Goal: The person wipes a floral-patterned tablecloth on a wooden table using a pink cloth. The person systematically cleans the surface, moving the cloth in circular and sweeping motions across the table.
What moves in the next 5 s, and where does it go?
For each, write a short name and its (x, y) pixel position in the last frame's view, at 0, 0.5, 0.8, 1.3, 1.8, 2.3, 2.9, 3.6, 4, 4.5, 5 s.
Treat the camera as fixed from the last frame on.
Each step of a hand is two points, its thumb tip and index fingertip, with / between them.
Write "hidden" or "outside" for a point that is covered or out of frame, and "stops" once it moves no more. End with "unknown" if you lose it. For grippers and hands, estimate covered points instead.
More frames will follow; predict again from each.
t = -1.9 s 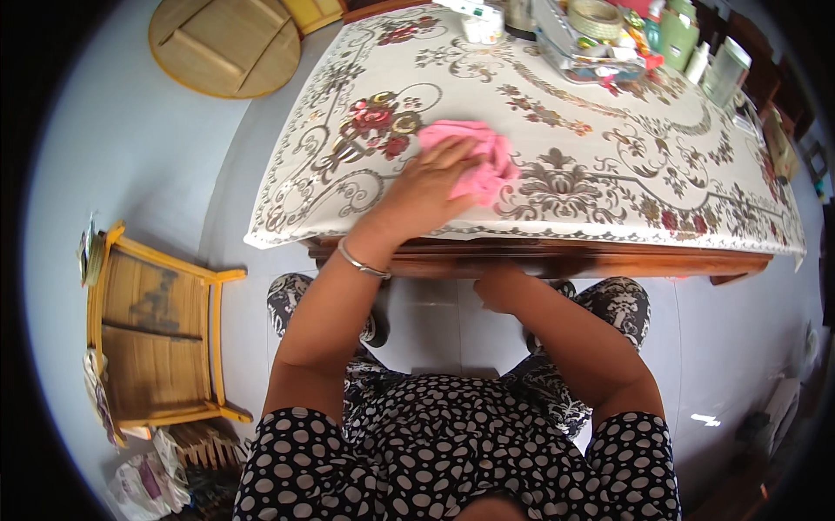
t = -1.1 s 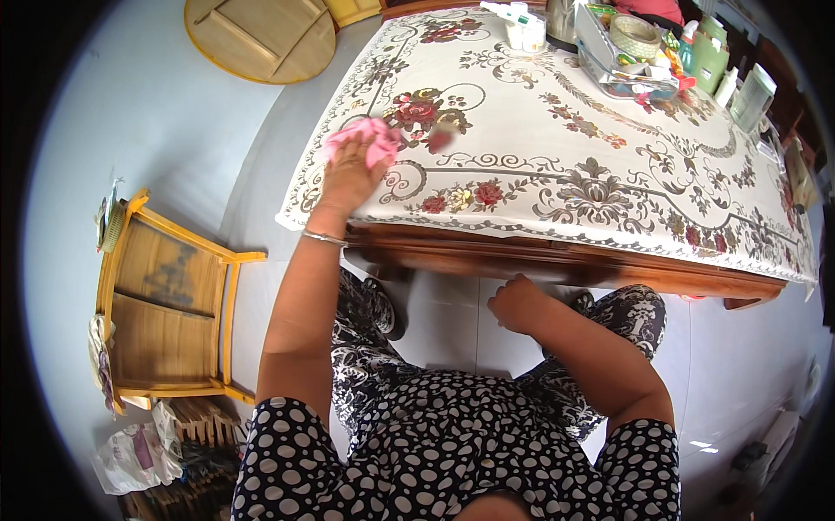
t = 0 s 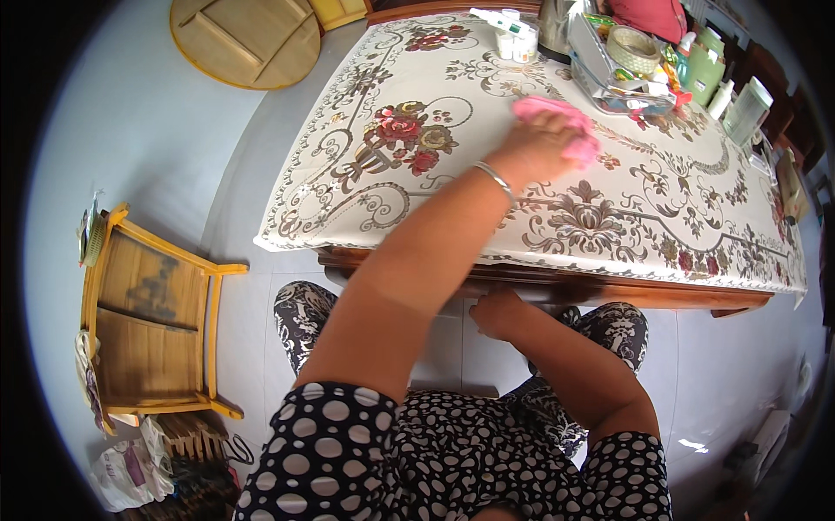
pink cloth: (557, 128) (329, 133) (325, 152) (476, 124) (527, 89) (418, 65) (319, 120) (353, 175) (382, 92) (386, 68) (399, 129)
left hand: (576, 164)/(575, 129) (352, 145)/(334, 124) (348, 169)/(328, 144) (500, 155)/(492, 118) (548, 114)/(539, 86) (443, 75)/(420, 59) (335, 130)/(321, 111) (361, 208)/(362, 169) (400, 109)/(385, 84) (408, 79)/(389, 61) (404, 163)/(406, 128)
right hand: (481, 332)/(480, 314) (488, 332)/(490, 317) (484, 338)/(485, 332) (478, 340)/(479, 340) (474, 332)/(477, 332) (474, 340)/(474, 337) (476, 338)/(479, 331) (475, 346)/(476, 343) (472, 354)/(470, 348) (476, 353)/(473, 345) (480, 346)/(482, 342)

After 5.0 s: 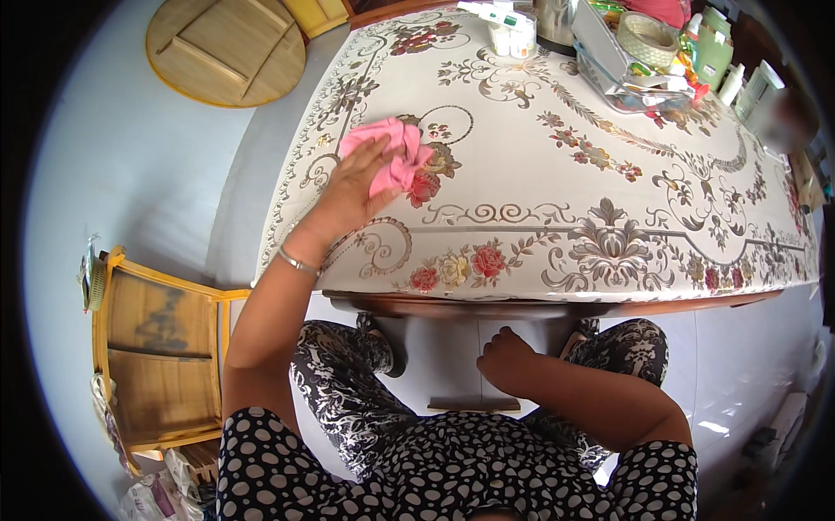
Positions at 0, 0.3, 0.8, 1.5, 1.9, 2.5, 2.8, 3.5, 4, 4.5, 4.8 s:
pink cloth: (388, 152) (419, 233) (418, 114) (427, 67) (465, 133) (488, 180) (480, 102) (479, 67) (521, 166) (548, 164) (540, 97)
left hand: (398, 191)/(396, 150) (413, 284)/(431, 230) (435, 142)/(428, 107) (456, 86)/(432, 61) (473, 173)/(469, 132) (483, 228)/(498, 181) (497, 137)/(488, 98) (505, 92)/(489, 64) (516, 214)/(532, 170) (545, 210)/(561, 169) (554, 133)/(548, 94)

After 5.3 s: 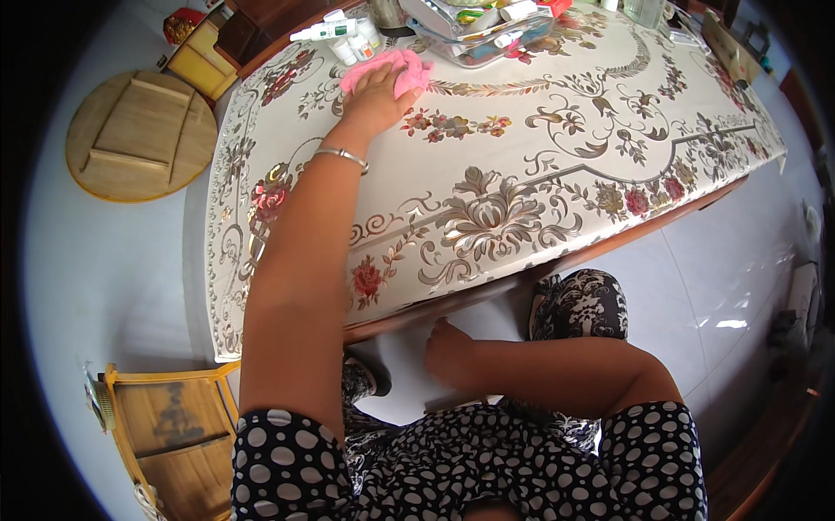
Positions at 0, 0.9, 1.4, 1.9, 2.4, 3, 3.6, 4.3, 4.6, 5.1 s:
pink cloth: (388, 72) (463, 209) (431, 83) (455, 100) (533, 213) (522, 87) (553, 136) (567, 138) (560, 78) (566, 76)
left hand: (419, 92)/(400, 66) (464, 263)/(480, 208) (456, 109)/(436, 74) (474, 135)/(455, 93) (523, 266)/(554, 212) (548, 124)/(530, 80) (564, 182)/(566, 133) (573, 186)/(579, 136) (581, 117)/(565, 68) (588, 114)/(574, 72)
right hand: (449, 367)/(448, 358) (446, 355)/(442, 346) (455, 360)/(454, 354) (459, 358)/(452, 345) (465, 360)/(462, 352) (461, 361)/(458, 350) (462, 352)/(456, 344) (461, 365)/(455, 354) (461, 357)/(458, 345) (457, 353)/(453, 342)

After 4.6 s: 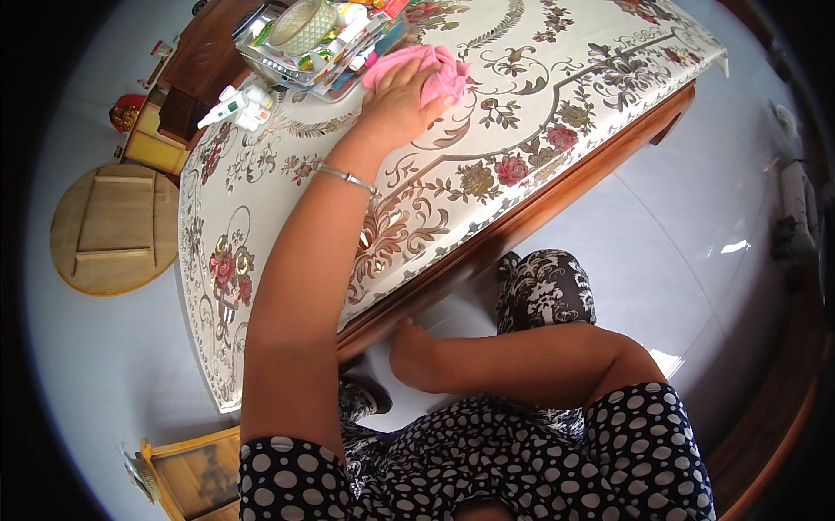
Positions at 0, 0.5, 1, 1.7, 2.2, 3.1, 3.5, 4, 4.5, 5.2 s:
pink cloth: (419, 73) (427, 68) (464, 189) (431, 78) (428, 53) (448, 211) (336, 308) (253, 380) (218, 380) (303, 257)
left hand: (451, 102)/(425, 61) (460, 96)/(437, 60) (478, 246)/(491, 184) (464, 104)/(443, 63) (470, 74)/(444, 43) (474, 268)/(485, 223) (368, 352)/(362, 322) (283, 406)/(259, 380) (239, 383)/(219, 370) (338, 282)/(318, 243)
right hand: (419, 366)/(415, 355) (422, 362)/(417, 352) (417, 361)/(411, 349) (422, 369)/(417, 359) (421, 366)/(417, 354) (413, 337)/(405, 320) (432, 344)/(424, 325) (443, 349)/(435, 332) (446, 353)/(438, 338) (438, 361)/(435, 349)

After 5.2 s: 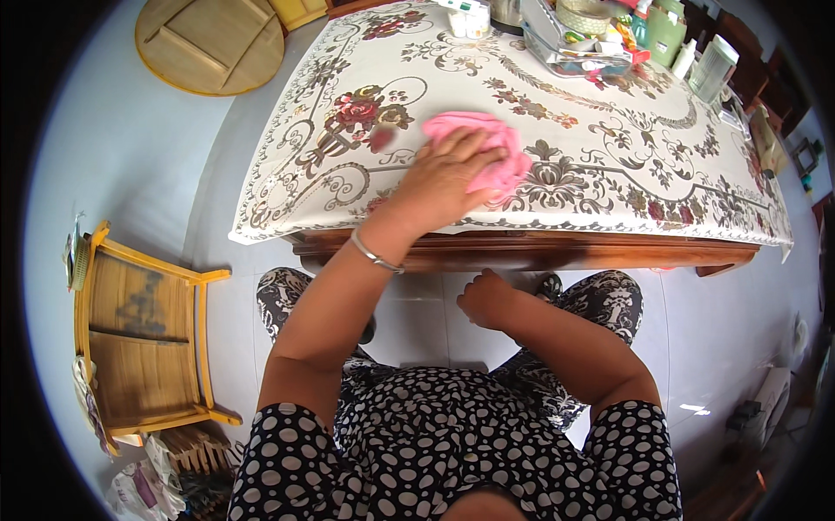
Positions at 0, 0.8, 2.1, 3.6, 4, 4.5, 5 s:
pink cloth: (479, 152) (510, 120) (398, 118) (276, 140) (291, 159) (437, 167) (593, 184)
left hand: (494, 192)/(499, 153) (534, 155)/(536, 121) (427, 142)/(416, 109) (297, 147)/(281, 131) (314, 176)/(296, 151) (448, 211)/(453, 169) (598, 228)/(617, 197)
right hand: (476, 318)/(477, 307) (475, 297)/(477, 284) (465, 312)/(466, 300) (470, 309)/(470, 292) (463, 307)/(463, 295) (464, 301)/(463, 300) (451, 289)/(444, 282)

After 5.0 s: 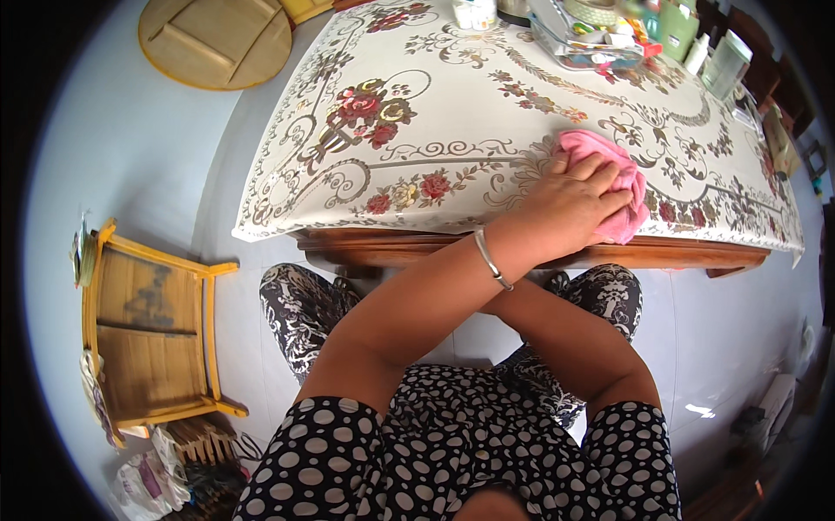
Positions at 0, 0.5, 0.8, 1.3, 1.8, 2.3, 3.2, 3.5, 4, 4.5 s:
pink cloth: (601, 182) (485, 185) (355, 194) (254, 212) (412, 190) (614, 193) (464, 178) (353, 179) (293, 156) (491, 99)
left hand: (606, 228)/(626, 197) (480, 213)/(503, 184) (354, 232)/(363, 189) (275, 230)/(254, 201) (415, 235)/(431, 188) (611, 228)/(638, 204) (456, 217)/(478, 168) (358, 215)/(356, 171) (309, 169)/(294, 145) (514, 130)/(511, 95)
right hand: (456, 285)/(449, 278) (474, 285)/(468, 270) (483, 302)/(484, 288) (478, 309)/(479, 293) (473, 304)/(474, 300) (438, 282)/(428, 266) (479, 302)/(482, 283) (481, 306)/(482, 287) (476, 313)/(476, 296) (475, 306)/(475, 301)

